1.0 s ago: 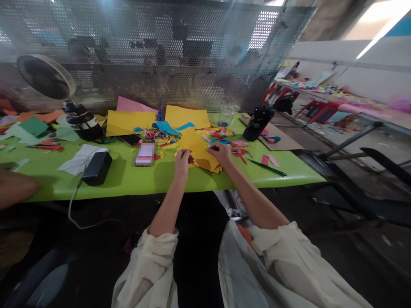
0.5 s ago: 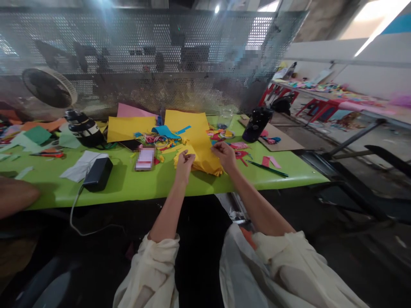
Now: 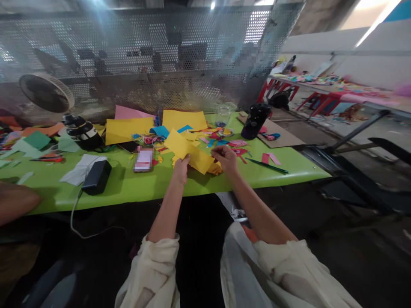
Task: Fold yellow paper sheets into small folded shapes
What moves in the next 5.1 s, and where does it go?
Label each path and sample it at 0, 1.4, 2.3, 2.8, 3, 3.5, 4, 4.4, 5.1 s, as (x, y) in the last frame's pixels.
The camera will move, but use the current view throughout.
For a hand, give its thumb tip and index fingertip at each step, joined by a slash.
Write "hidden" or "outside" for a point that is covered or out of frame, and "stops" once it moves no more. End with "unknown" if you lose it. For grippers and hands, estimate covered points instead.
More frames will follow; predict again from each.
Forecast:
left hand: (191, 152)/(191, 154) (199, 156)/(200, 154) (206, 161)/(203, 156) (205, 160)/(203, 156) (203, 159)/(202, 155) (204, 160)/(202, 155) (205, 158)/(202, 156) (203, 157)/(201, 156) (202, 157)/(200, 157)
right hand: (210, 151)/(213, 151) (206, 158)/(212, 158) (206, 158)/(214, 158) (207, 157)/(215, 154) (207, 157)/(213, 153) (207, 157)/(214, 159) (209, 156)/(216, 159) stops

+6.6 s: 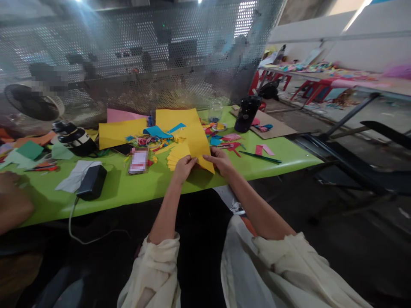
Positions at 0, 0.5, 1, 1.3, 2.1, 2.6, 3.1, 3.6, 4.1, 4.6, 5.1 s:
yellow paper sheet: (198, 145) (206, 159) (209, 161) (209, 160) (206, 160) (203, 153) (205, 151) (206, 150) stops
left hand: (198, 157)/(197, 161) (197, 158)/(195, 163) (197, 157)/(195, 164) (198, 157)/(196, 164) (195, 157)/(194, 165) (190, 153)/(190, 161) (191, 153)/(191, 159) (192, 154)/(192, 160) (194, 154)/(194, 162) (197, 156)/(196, 162) (198, 157)/(196, 163)
right hand: (202, 158)/(204, 153) (203, 158)/(203, 151) (208, 153)/(205, 152) (209, 152)/(206, 152) (206, 155)/(206, 152) (209, 150)/(209, 148) (203, 155)/(202, 150) (201, 159)/(198, 148) (203, 153)/(203, 146) (203, 154)/(202, 149) (203, 154)/(202, 149)

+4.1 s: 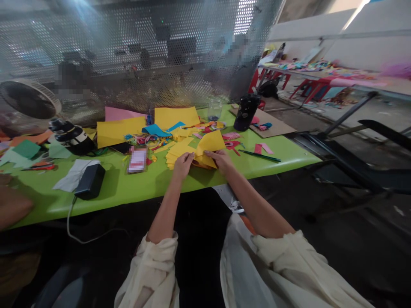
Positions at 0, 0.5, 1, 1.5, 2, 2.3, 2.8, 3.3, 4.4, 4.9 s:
yellow paper sheet: (209, 147) (208, 148) (208, 149) (207, 149) (206, 163) (208, 165) (212, 160) (200, 139) (211, 144) (210, 144)
left hand: (194, 153)/(194, 160) (197, 155)/(195, 160) (198, 156)/(196, 162) (200, 156)/(196, 162) (199, 159)/(195, 167) (201, 160)/(196, 168) (203, 160)/(196, 168) (193, 152)/(191, 159) (197, 153)/(196, 160) (196, 153)/(196, 160)
right hand: (203, 152)/(202, 144) (202, 153)/(201, 148) (203, 152)/(201, 148) (206, 149)/(206, 147) (199, 159)/(191, 154) (202, 156)/(206, 158) (206, 150)/(213, 151) (211, 137)/(213, 144) (205, 152)/(207, 148) (203, 150)/(204, 147)

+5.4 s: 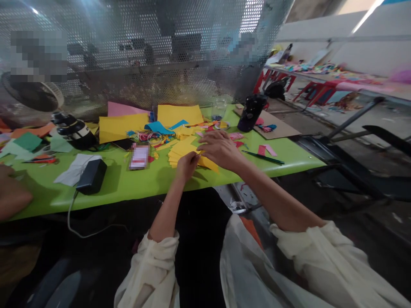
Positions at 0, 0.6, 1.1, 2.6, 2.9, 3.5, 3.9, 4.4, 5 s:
yellow paper sheet: (207, 159) (213, 158) (205, 137) (206, 145) (199, 143) (199, 142) (199, 143) (200, 143) (202, 144)
small scissors: hidden hidden hidden (233, 144) (233, 144) (228, 144) (227, 148) (225, 152) (221, 154)
left hand: (199, 156)/(197, 162) (202, 158)/(199, 165) (194, 150)/(194, 157) (202, 152)/(198, 152) (197, 151)/(193, 151) stops
right hand: (203, 151)/(198, 151) (213, 141)/(216, 143) (205, 147)/(209, 151) (202, 153)/(205, 151) (217, 144)/(216, 144) (229, 151)/(223, 148) (227, 150)/(230, 150) (225, 152)/(222, 158) (221, 150)/(218, 159)

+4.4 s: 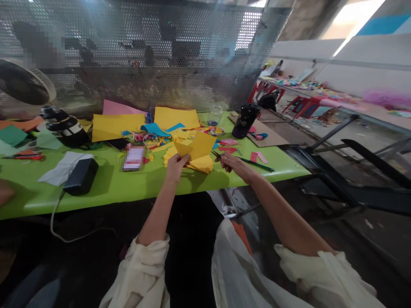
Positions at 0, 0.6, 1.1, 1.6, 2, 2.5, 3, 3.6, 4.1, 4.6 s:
yellow paper sheet: (196, 146) (197, 147) (199, 148) (199, 148) (199, 148) (200, 152) (199, 152) (198, 155) (197, 155) (192, 155)
small scissors: (220, 157) (216, 159) (215, 159) (214, 159) (213, 159) (211, 159) (210, 158) (208, 157) (209, 157) (225, 150)
small yellow paper offcut: hidden hidden hidden hidden hidden hidden hidden (212, 148) (213, 149) (220, 142)
left hand: (189, 155)/(188, 155) (190, 155)/(189, 155) (191, 156)/(190, 155) (191, 156)/(190, 156) (192, 156)/(191, 155) (195, 158)/(193, 156) (195, 158)/(193, 156) (200, 160)/(197, 159) (199, 158)/(196, 159) (195, 157)/(193, 158)
right hand: (219, 156)/(216, 162) (216, 154)/(212, 163) (215, 155)/(212, 163) (213, 155)/(211, 164) (212, 154)/(210, 163) (210, 154)/(216, 167) (209, 154)/(216, 166) (207, 153)/(212, 166) (206, 153)/(211, 162) (220, 147)/(222, 153)

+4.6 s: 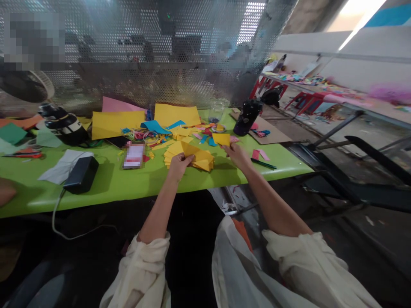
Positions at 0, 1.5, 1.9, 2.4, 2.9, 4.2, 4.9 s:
yellow paper sheet: (193, 153) (195, 150) (198, 151) (202, 150) (202, 151) (203, 149) (203, 153)
small yellow paper offcut: (222, 139) (212, 147) stops
right hand: (222, 145)/(224, 150) (199, 162)/(198, 156) (199, 161)/(202, 160) (201, 157)/(206, 154) (202, 156)/(210, 152) (205, 153)/(211, 152) (202, 158)/(204, 158)

